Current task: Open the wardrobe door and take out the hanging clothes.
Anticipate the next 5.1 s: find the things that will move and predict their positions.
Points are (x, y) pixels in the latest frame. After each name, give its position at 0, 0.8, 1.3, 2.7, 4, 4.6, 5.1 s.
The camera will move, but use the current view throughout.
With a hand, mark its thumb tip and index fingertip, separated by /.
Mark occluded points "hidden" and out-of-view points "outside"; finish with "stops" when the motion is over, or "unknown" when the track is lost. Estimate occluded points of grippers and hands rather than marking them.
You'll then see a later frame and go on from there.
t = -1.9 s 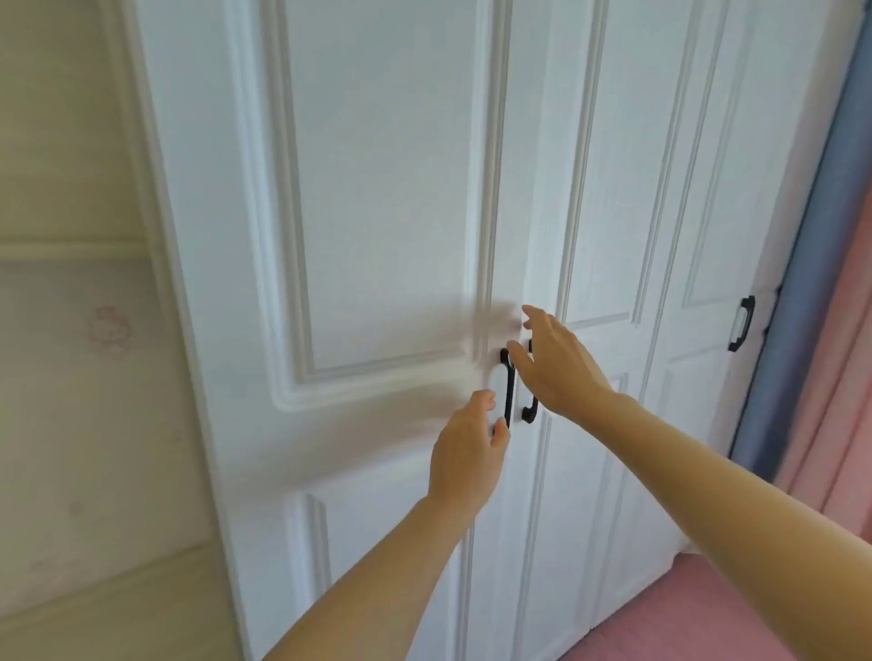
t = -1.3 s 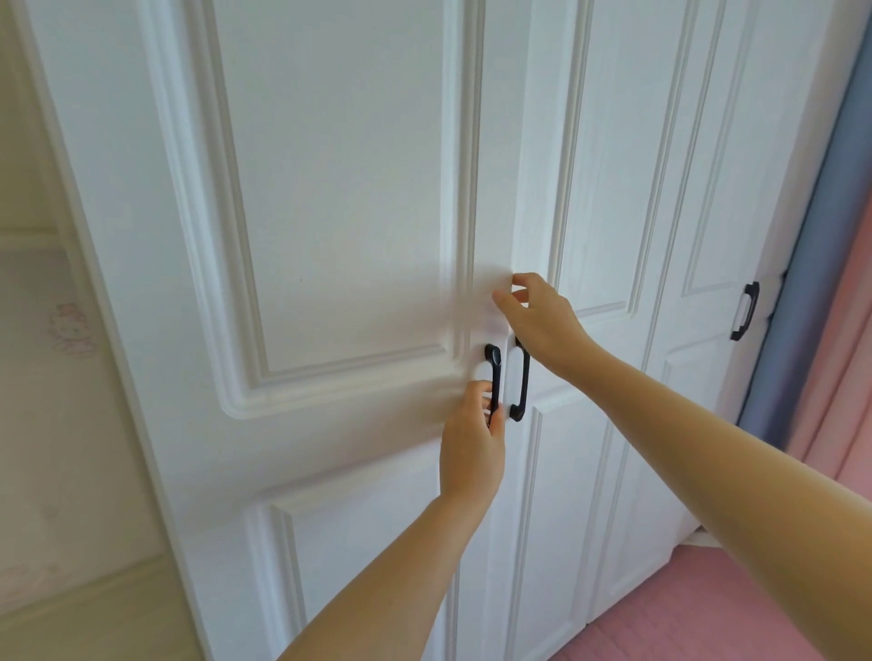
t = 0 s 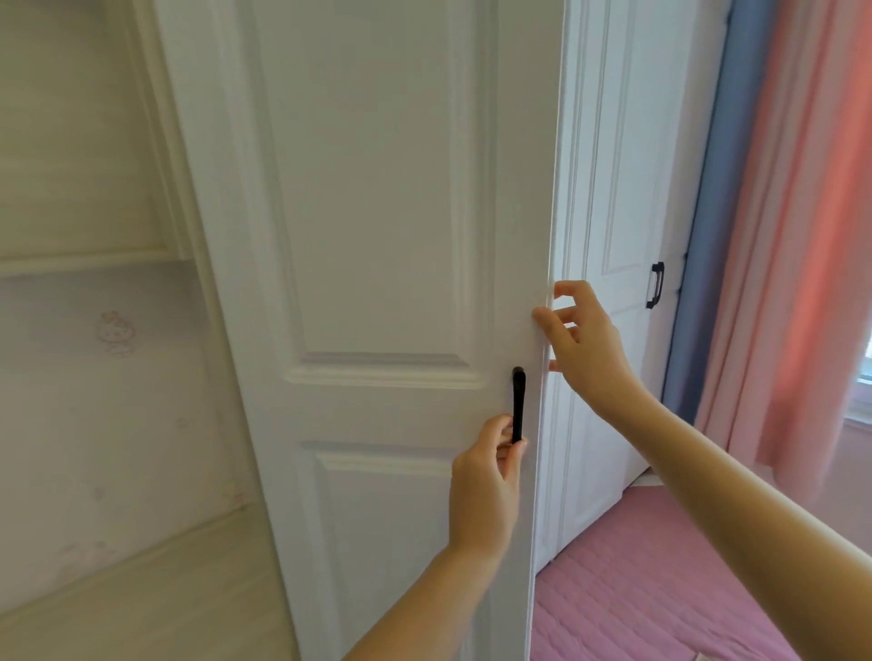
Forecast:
white wardrobe door with black handle: (381, 341) (321, 430) (260, 482) (154, 397) stops
camouflage jacket and white shirt on hangers: hidden hidden (337, 520) (337, 520) (341, 459) (379, 428) (374, 408)
left hand: (522, 440)/(518, 420) outside/(332, 579) outside (421, 536)/(406, 495) (329, 381)/(321, 376) (341, 335)/(337, 333) (339, 316)/(340, 311)
right hand: (538, 305)/(546, 292) (366, 470)/(364, 361) (128, 579)/(149, 370) (459, 476)/(441, 431) (340, 362)/(345, 335) (380, 338)/(381, 334) (370, 325)/(363, 325)

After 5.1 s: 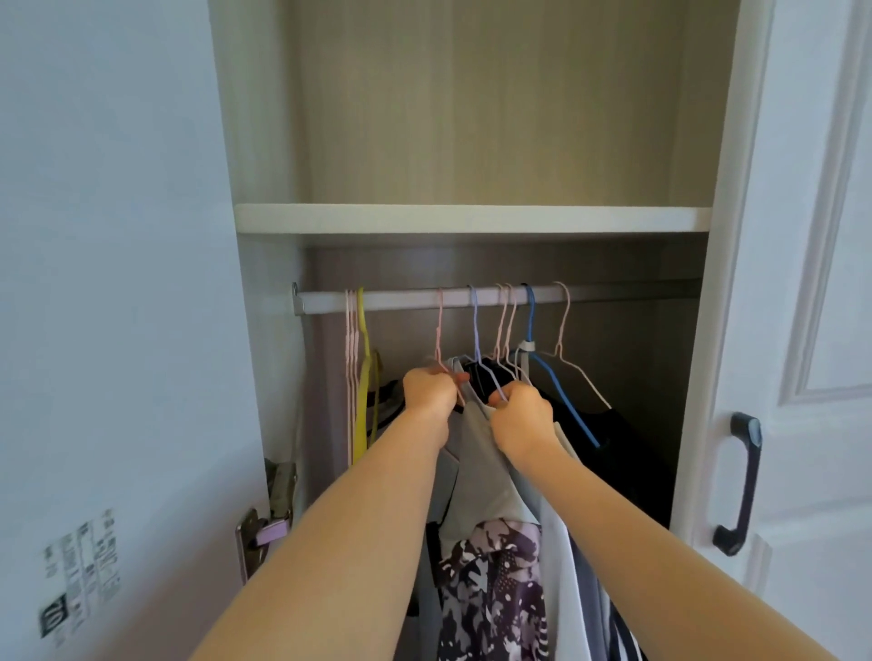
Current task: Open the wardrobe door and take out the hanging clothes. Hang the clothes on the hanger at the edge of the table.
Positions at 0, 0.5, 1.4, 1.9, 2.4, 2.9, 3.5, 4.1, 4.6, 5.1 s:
camouflage jacket and white shirt on hangers: (490, 545) (502, 542) outside hidden hidden hidden hidden hidden hidden hidden
left hand: (461, 380)/(461, 376) (461, 352)/(474, 345) (510, 510)/(520, 507) outside unknown
right hand: (505, 404)/(494, 401) (514, 377)/(503, 376) (607, 561)/(582, 544) unknown

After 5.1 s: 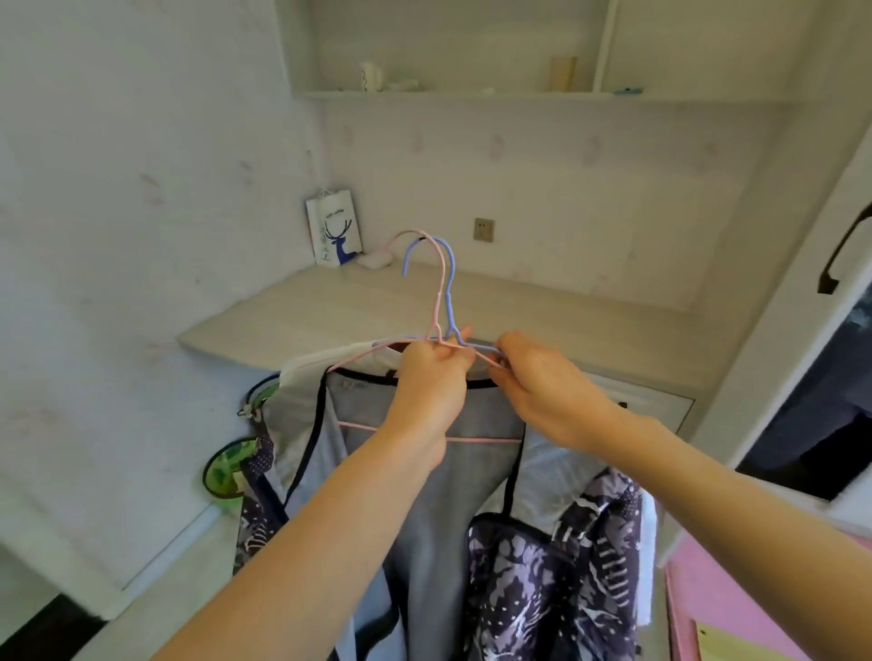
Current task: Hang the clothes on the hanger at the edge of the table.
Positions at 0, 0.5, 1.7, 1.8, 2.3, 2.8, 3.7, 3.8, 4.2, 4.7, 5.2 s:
camouflage jacket and white shirt on hangers: (450, 511) (334, 412) (344, 270) (336, 265) (291, 246) (291, 234) (317, 272) (318, 277) (321, 286) stops
left hand: (468, 349)/(477, 329) (285, 307)/(289, 299) (293, 234)/(284, 247) (286, 231)/(278, 244) (258, 212)/(252, 218) (263, 199)/(256, 204) (295, 257)/(289, 260) (296, 263)/(290, 267) (292, 275)/(292, 279) (295, 278)/(292, 281) (310, 287)/(305, 282)
right hand: (488, 364)/(503, 371) (383, 305)/(385, 315) (365, 223)/(367, 219) (360, 225)/(363, 218) (337, 213)/(344, 210) (333, 194)/(339, 197) (342, 248)/(348, 255) (345, 255)/(349, 260) (344, 263)/(349, 270) (349, 273)/(350, 273) (345, 277)/(348, 272)

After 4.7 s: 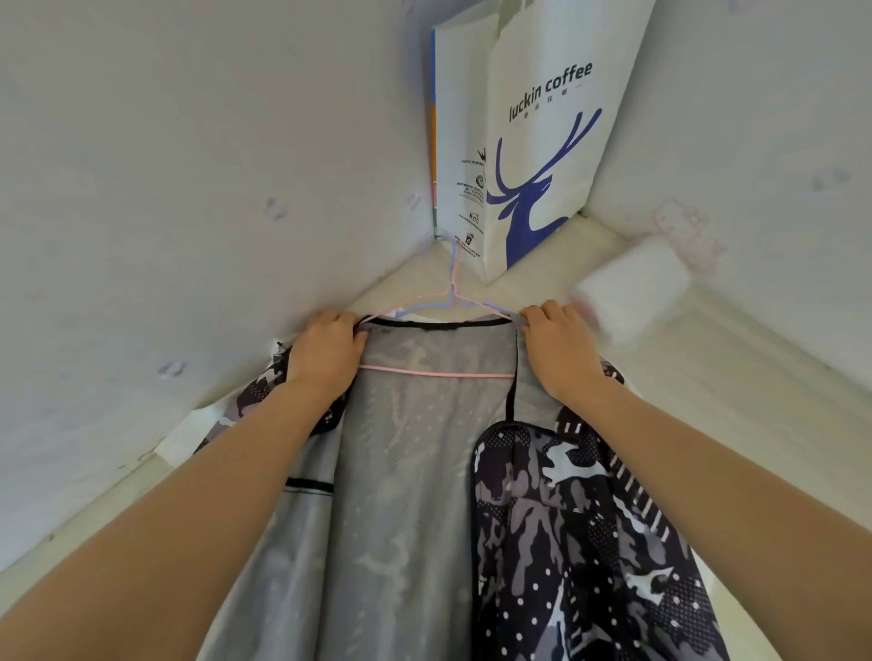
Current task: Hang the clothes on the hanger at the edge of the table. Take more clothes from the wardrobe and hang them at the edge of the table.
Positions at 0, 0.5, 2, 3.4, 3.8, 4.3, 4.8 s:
camouflage jacket and white shirt on hangers: (429, 504) (416, 587) outside hidden hidden hidden hidden
left hand: (360, 330)/(351, 326) (390, 432)/(378, 387) unknown
right hand: (529, 331)/(532, 322) (520, 426)/(534, 380) unknown

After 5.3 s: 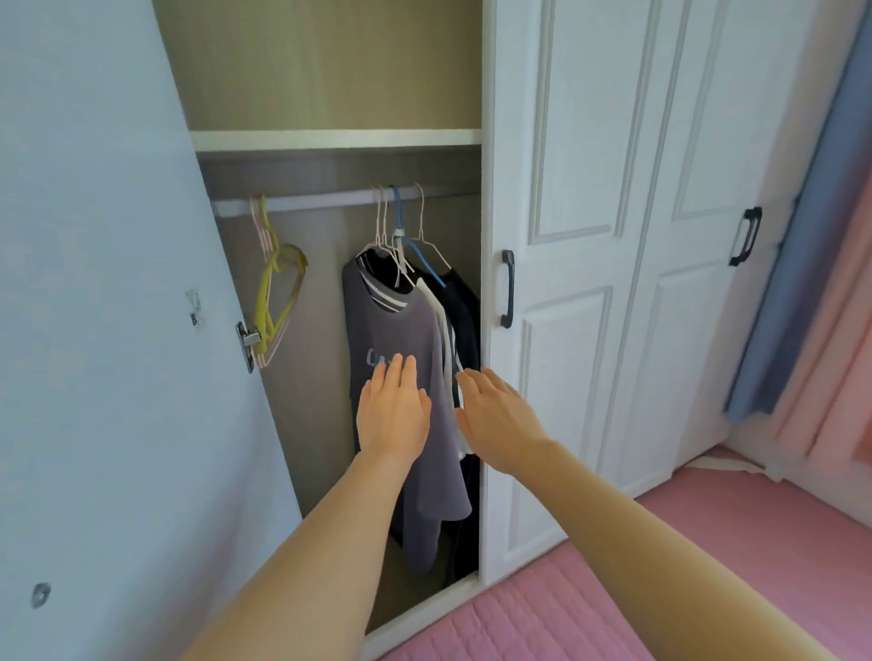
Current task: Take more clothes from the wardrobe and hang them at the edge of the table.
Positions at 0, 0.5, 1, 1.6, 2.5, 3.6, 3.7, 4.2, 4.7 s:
purple and white T-shirts on pink hangers: (409, 382) (409, 382) (409, 382) (399, 390) (407, 374) (431, 471) (441, 492) (486, 614) outside
left hand: (423, 386)/(408, 351) (422, 315)/(421, 282) (400, 294)/(400, 290) (390, 285)/(376, 271) (375, 248)/(383, 246) (390, 329)/(396, 329) (397, 339)/(407, 342) (418, 423)/(439, 411) (423, 633)/(460, 582)
right hand: (459, 404)/(461, 377) (439, 335)/(438, 322) (434, 316)/(429, 291) (406, 293)/(405, 279) (398, 262)/(388, 261) (431, 347)/(419, 340) (440, 359)/(428, 351) (496, 459)/(471, 453) outside

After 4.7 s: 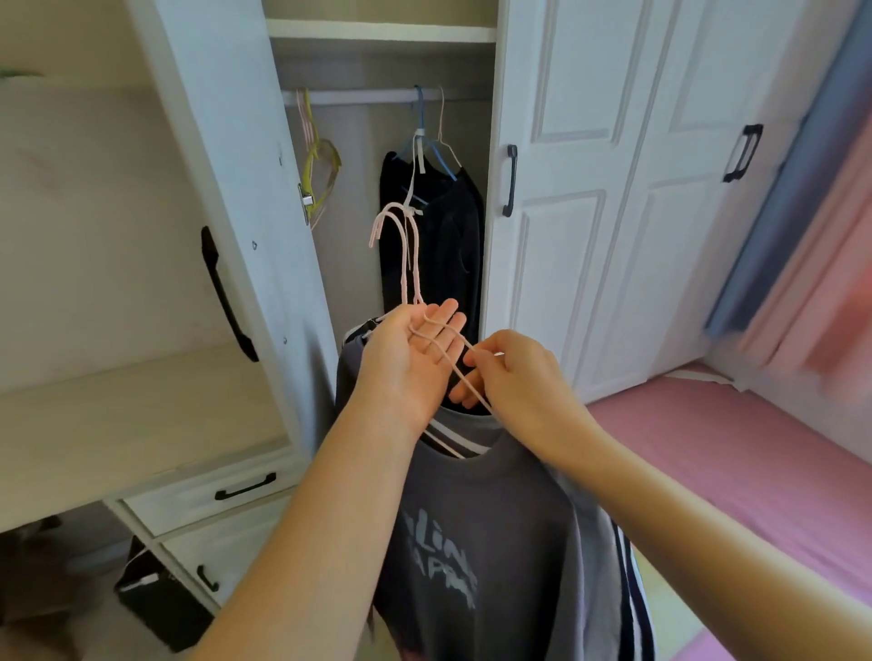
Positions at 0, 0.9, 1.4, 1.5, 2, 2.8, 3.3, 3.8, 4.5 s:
purple and white T-shirts on pink hangers: (477, 545) outside outside outside outside outside outside hidden outside
left hand: (429, 312)/(450, 302) outside outside outside outside unknown
right hand: (480, 350)/(461, 365) outside outside outside outside outside outside outside outside

